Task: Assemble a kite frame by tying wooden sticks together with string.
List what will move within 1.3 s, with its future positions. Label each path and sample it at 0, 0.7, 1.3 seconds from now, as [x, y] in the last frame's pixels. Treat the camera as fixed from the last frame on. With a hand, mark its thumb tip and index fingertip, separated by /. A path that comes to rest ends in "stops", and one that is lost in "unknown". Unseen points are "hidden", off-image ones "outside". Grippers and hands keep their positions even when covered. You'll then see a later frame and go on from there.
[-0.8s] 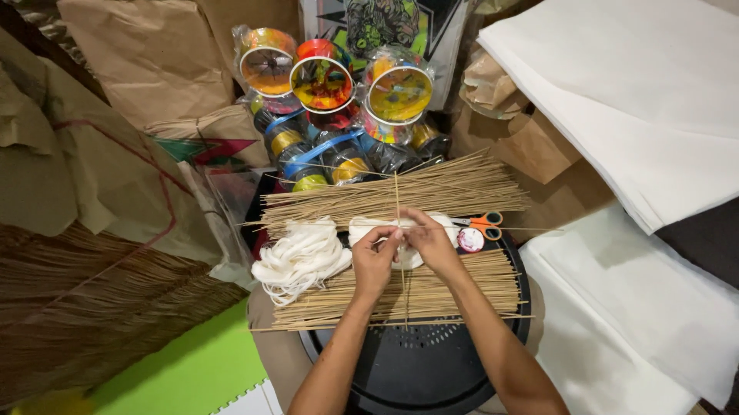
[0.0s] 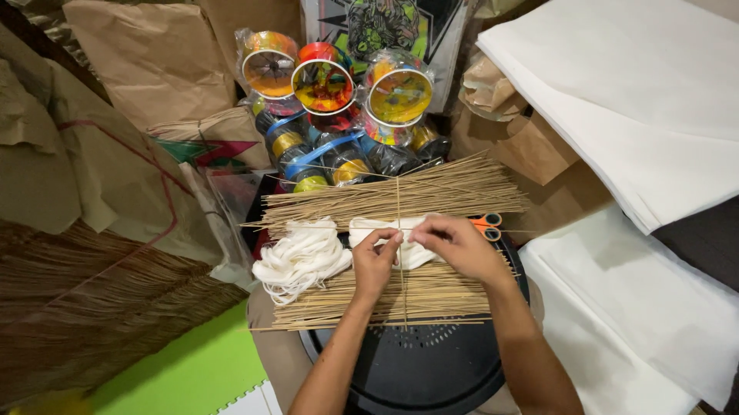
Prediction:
right hand: [412, 239]/[411, 244] [369, 170]/[366, 144] [403, 236]/[397, 212]

